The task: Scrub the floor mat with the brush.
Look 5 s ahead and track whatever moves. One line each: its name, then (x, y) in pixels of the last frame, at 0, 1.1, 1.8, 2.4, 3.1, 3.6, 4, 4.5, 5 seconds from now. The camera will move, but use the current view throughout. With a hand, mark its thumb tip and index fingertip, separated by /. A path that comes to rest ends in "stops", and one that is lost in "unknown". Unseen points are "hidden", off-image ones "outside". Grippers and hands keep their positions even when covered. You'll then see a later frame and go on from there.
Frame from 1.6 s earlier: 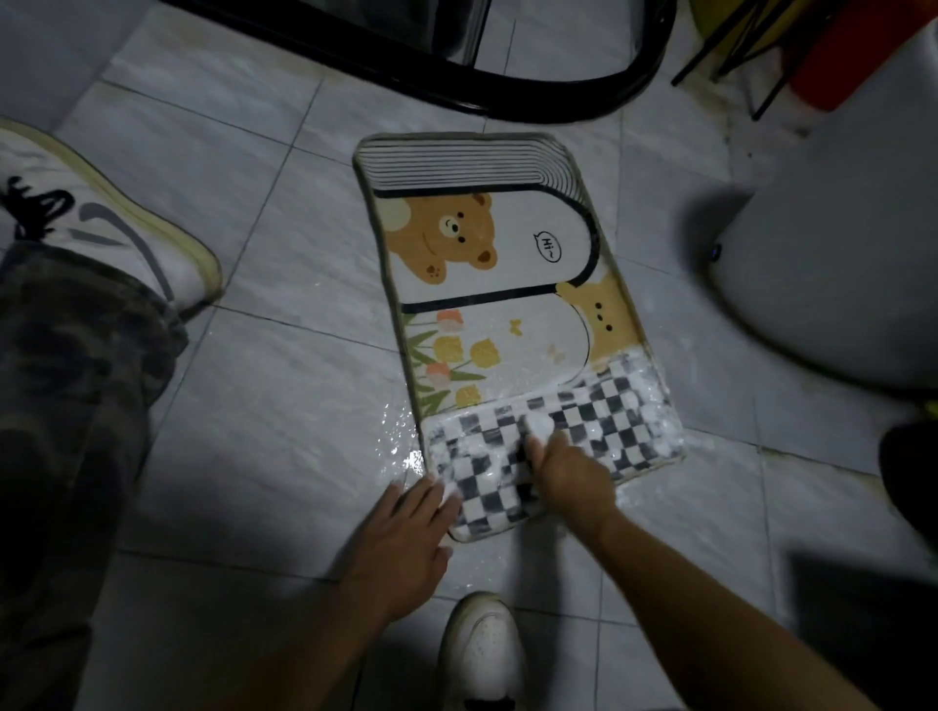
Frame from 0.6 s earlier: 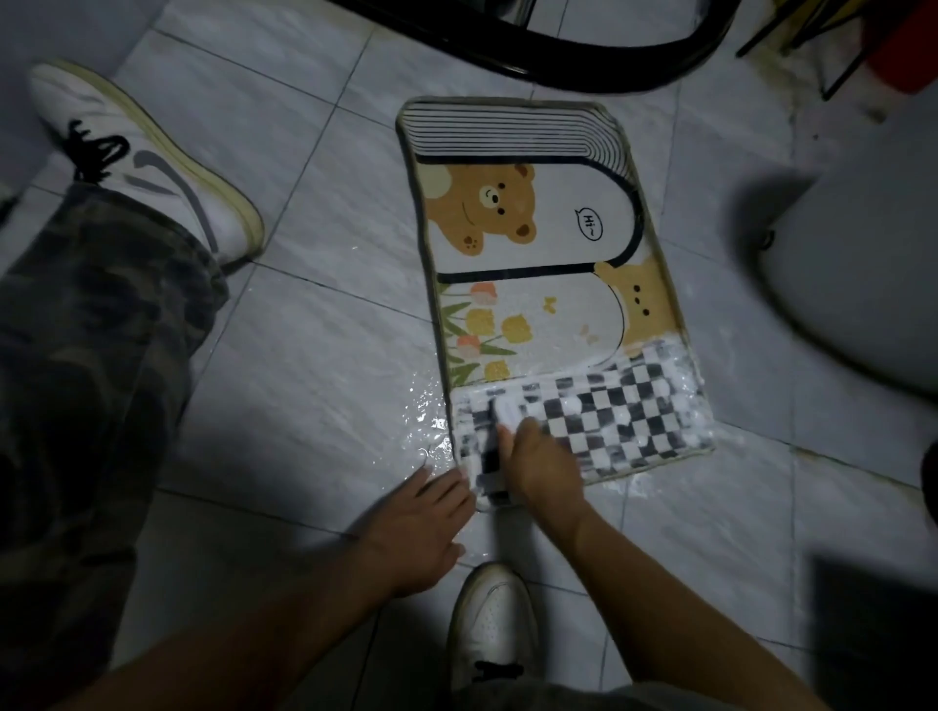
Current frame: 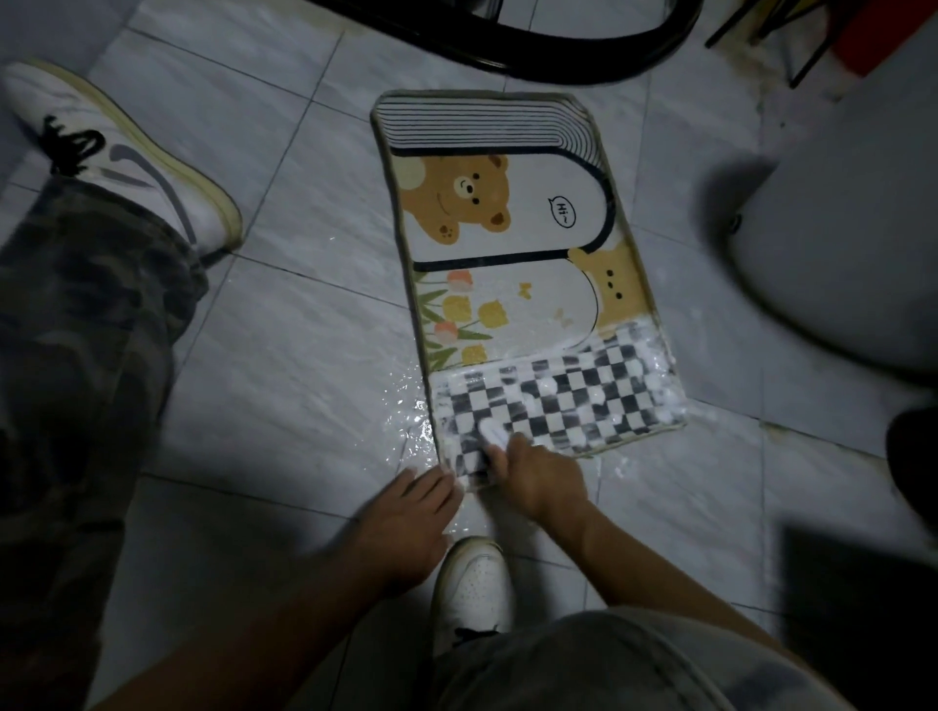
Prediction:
white scrub brush: (500, 438) (478, 478) (617, 407) (543, 428) (690, 394) (694, 406) (620, 384) (610, 380) (575, 384)
left hand: (447, 542)/(452, 496) (439, 532)/(460, 496) (494, 480)/(497, 462) (489, 469)/(490, 449) (535, 484)/(535, 435) (528, 499)/(528, 439) (525, 497)/(525, 439) (524, 485)/(530, 430) (478, 476)/(480, 449)
right hand: (494, 445)/(512, 456) (469, 483)/(485, 492) (605, 407)/(619, 425) (544, 445)/(555, 433) (680, 398)/(688, 410) (685, 402)/(688, 424) (613, 383)/(623, 400) (608, 385)/(620, 395) (569, 397)/(585, 399)

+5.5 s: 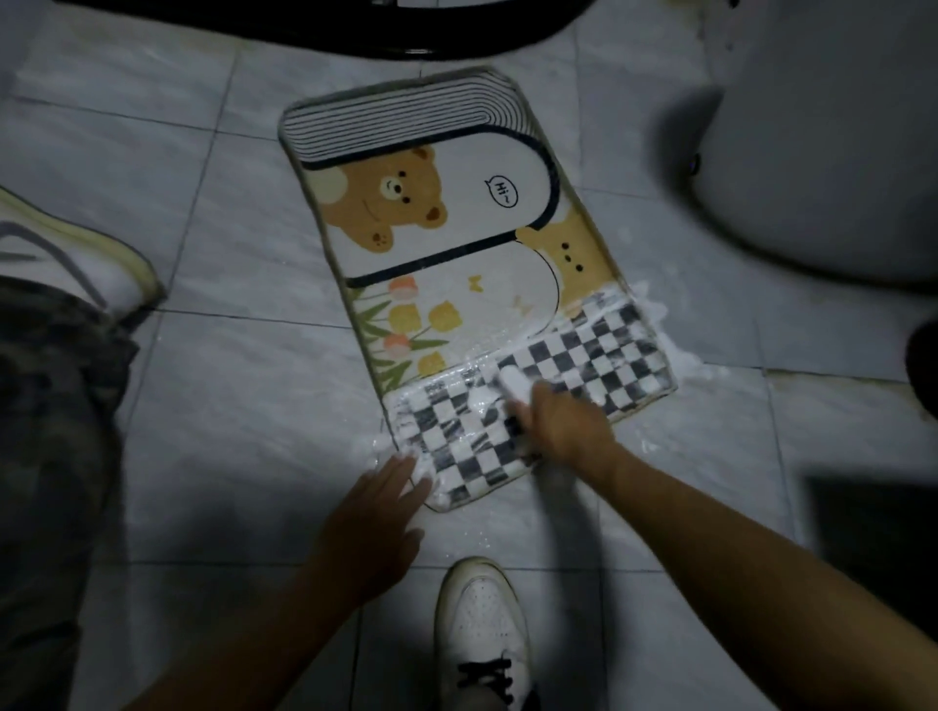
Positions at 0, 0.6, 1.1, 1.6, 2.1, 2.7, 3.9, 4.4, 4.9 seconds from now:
white scrub brush: (520, 388) (596, 400) (574, 426) (483, 461) (474, 397) (453, 395) (428, 426) (443, 475) (479, 499)
left hand: (414, 547)/(421, 487) (412, 553)/(419, 491) (410, 577)/(415, 506) (414, 587)/(420, 509) (409, 588)/(418, 508) (427, 564)/(426, 506) (449, 553)/(444, 511) (448, 564)/(440, 514) (451, 543)/(446, 510)
right hand: (515, 397)/(536, 408) (584, 401)/(601, 420) (555, 432)/(571, 447) (470, 470)/(487, 474) (462, 405)/(487, 414) (444, 401)/(470, 405) (424, 435)/(436, 407) (440, 480)/(445, 446) (474, 505)/(465, 471)

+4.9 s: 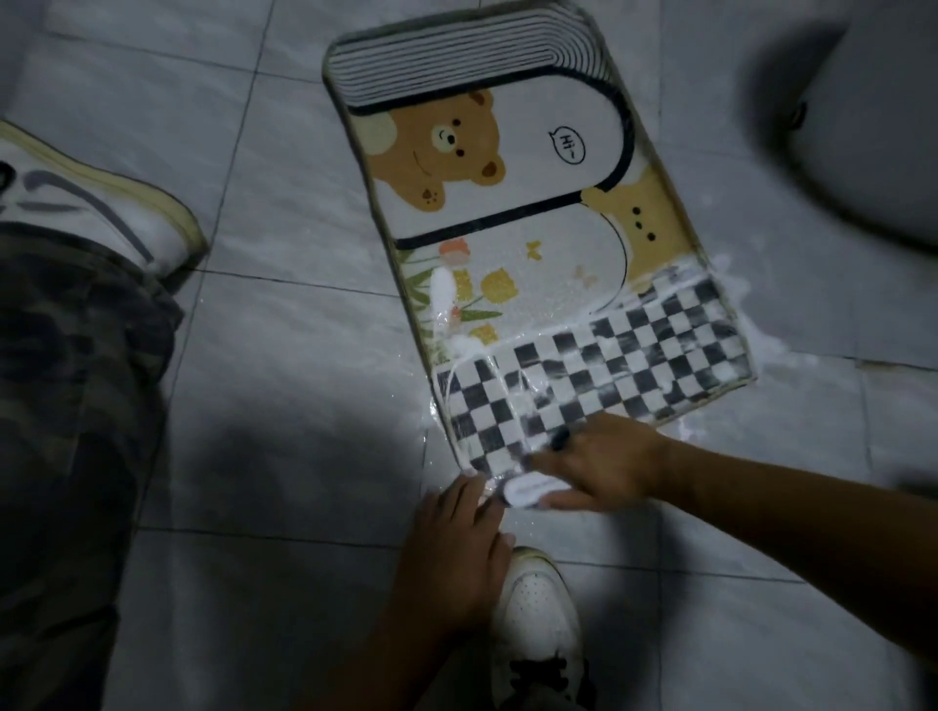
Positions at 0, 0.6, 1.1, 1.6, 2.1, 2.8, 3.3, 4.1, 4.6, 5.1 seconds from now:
bear-patterned floor mat: (522, 235) (522, 235) (522, 235) (522, 235) (555, 253) (709, 317) (649, 288) (618, 213) (612, 196) (595, 187)
white scrub brush: (538, 488) (647, 306) (537, 318) (562, 329) (711, 401) (697, 452) (588, 316) (509, 210) (511, 205) (528, 188)
left hand: (506, 532)/(499, 496) (515, 511)/(511, 475) (506, 485)/(518, 464) (508, 479)/(515, 467) (648, 496)/(652, 484) (725, 520)/(733, 547) (582, 359)/(572, 376) (501, 211)/(480, 197) (498, 217)/(483, 191) (506, 192)/(499, 180)
right hand: (536, 496)/(520, 455) (638, 311)/(654, 328) (534, 320)/(550, 339) (553, 331)/(563, 350) (716, 383)/(689, 399) (711, 420)/(690, 432) (696, 388)/(701, 374) (678, 333)/(701, 325) (671, 329)/(696, 315) (692, 414)/(716, 381)

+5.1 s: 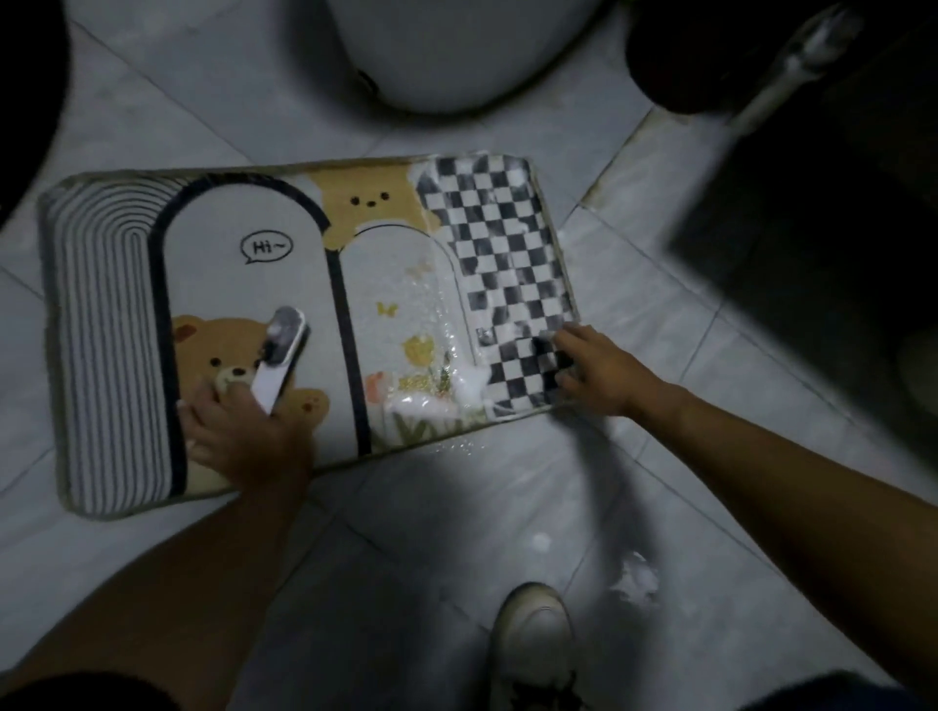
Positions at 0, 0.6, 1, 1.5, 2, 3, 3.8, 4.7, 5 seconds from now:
bear-patterned floor mat: (322, 325) (354, 327) stops
white scrub brush: (274, 368) (479, 370) (429, 431) (476, 427) (439, 421) (383, 437) (472, 407) (532, 384) (527, 352)
left hand: (265, 394)/(246, 391) (484, 382)/(483, 397) (426, 448)/(439, 473) (476, 427)/(495, 475) (435, 433)/(444, 460) (383, 452)/(401, 477) (466, 423)/(466, 445) (532, 388)/(520, 423) (529, 357)/(520, 395)
right hand: (557, 377)/(542, 335) (523, 363)/(521, 325) (519, 362)/(518, 324) (517, 358)/(514, 320) (518, 365)/(520, 323) (517, 365)/(518, 325) (609, 324)/(584, 319) (612, 332)/(585, 328) (621, 337)/(584, 331)

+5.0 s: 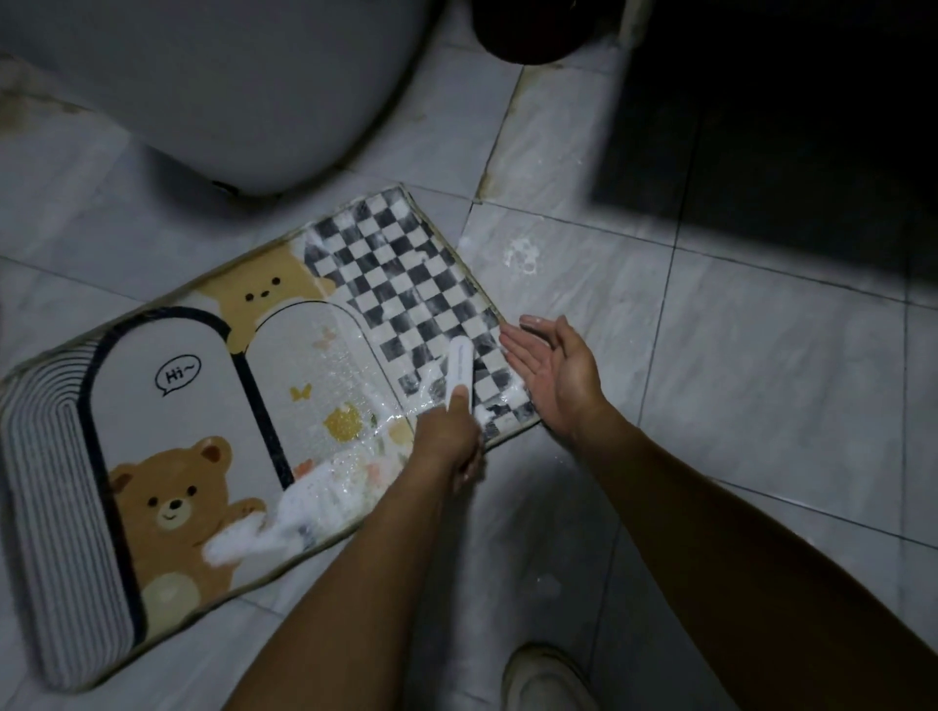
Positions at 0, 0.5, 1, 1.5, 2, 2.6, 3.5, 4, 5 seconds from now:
white scrub brush: (459, 380) (468, 366) (475, 412) (490, 424) (462, 435) (460, 420) (467, 445) (469, 445) (356, 517)
left hand: (459, 385)/(471, 426) (464, 366)/(464, 410) (472, 416)/(447, 474) (485, 420)/(443, 454) (461, 430)/(420, 464) (452, 415)/(424, 469) (464, 442)/(430, 499) (468, 434)/(438, 481) (345, 510)/(340, 535)
right hand: (554, 323)/(517, 331) (566, 316)/(522, 327) (545, 312)/(510, 328) (498, 277)/(485, 303) (488, 303)/(477, 321) (515, 381)/(487, 352) (534, 405)/(489, 343) (534, 406)/(489, 343) (416, 401)/(413, 353)

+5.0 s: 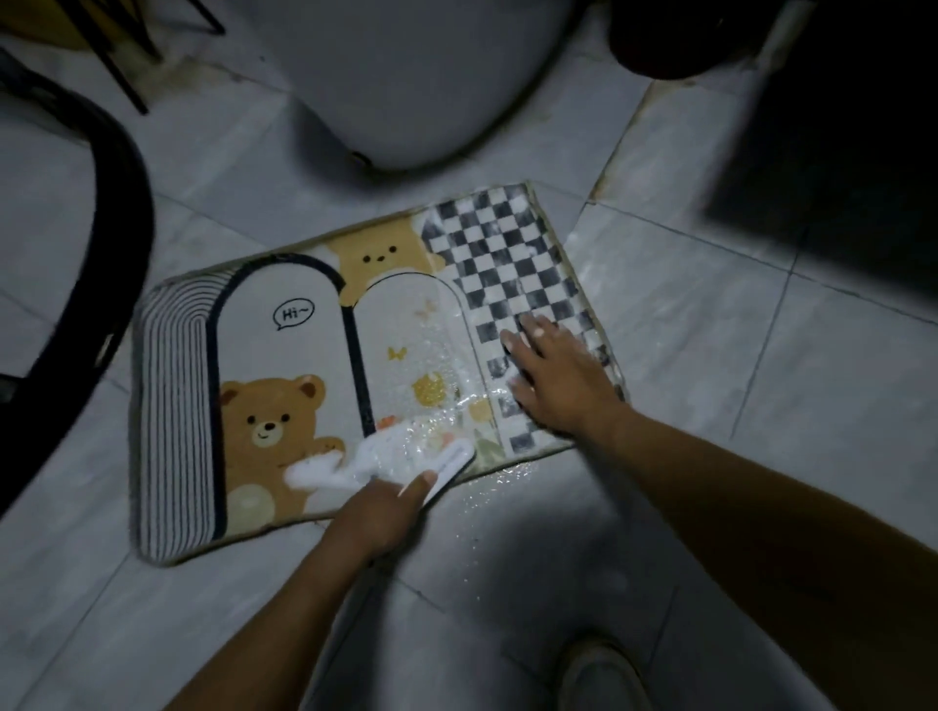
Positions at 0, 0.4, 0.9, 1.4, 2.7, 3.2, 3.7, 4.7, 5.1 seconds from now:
white scrub brush: (438, 474) (388, 500) (376, 486) (376, 479) (321, 506) (360, 496) (479, 476) (525, 404) (523, 404)
left hand: (436, 463)/(417, 489) (384, 505)/(390, 557) (383, 490)/(408, 527) (383, 485)/(409, 516) (330, 510)/(357, 545) (365, 503)/(397, 536) (471, 481)/(490, 526) (513, 471)/(527, 400) (522, 477)/(521, 404)
right hand: (511, 377)/(513, 333) (503, 381)/(513, 328) (505, 380)/(514, 327) (504, 380)/(512, 326) (506, 375)/(513, 325) (511, 370)/(513, 325) (542, 347)/(531, 331) (545, 343)/(544, 331) (545, 343)/(543, 331)

